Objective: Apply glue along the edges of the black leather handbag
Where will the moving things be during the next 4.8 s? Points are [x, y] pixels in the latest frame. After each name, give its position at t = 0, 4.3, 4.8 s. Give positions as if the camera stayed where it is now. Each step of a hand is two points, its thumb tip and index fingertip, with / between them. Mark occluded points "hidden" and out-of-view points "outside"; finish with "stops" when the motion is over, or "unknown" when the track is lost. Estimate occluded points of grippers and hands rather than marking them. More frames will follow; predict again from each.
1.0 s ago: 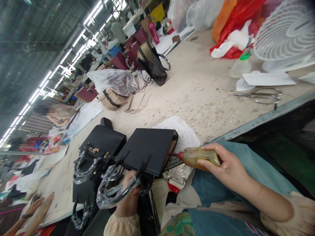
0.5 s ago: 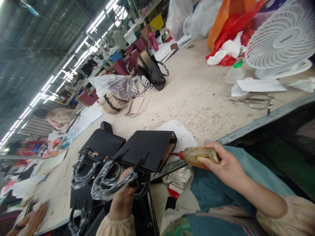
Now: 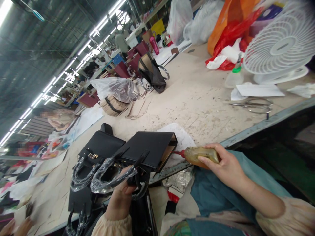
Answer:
glue bottle with red nozzle: [200, 156] [203, 138] [205, 139]
right hand: [201, 157]/[204, 151] [201, 139]/[205, 134] [205, 140]/[209, 134]

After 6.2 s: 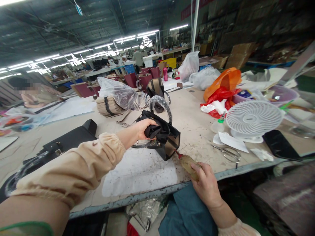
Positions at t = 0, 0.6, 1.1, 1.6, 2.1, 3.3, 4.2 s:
black leather handbag with tan sides: [162, 137] [163, 137] [167, 136] [168, 137] stops
glue bottle with red nozzle: [190, 167] [191, 165] [190, 168] [194, 164] [190, 170] [193, 165] [197, 161]
left hand: [157, 126]/[158, 127] [158, 126]/[159, 127] [162, 123]/[163, 124] [164, 122]/[165, 123] [165, 122]/[166, 123] [169, 121]/[169, 122] [170, 121]/[172, 122]
right hand: [195, 173]/[191, 165] [194, 170]/[194, 162] [195, 173]/[192, 165] [200, 172]/[194, 163] [193, 173]/[191, 166] [202, 172]/[193, 164] [205, 169]/[196, 164]

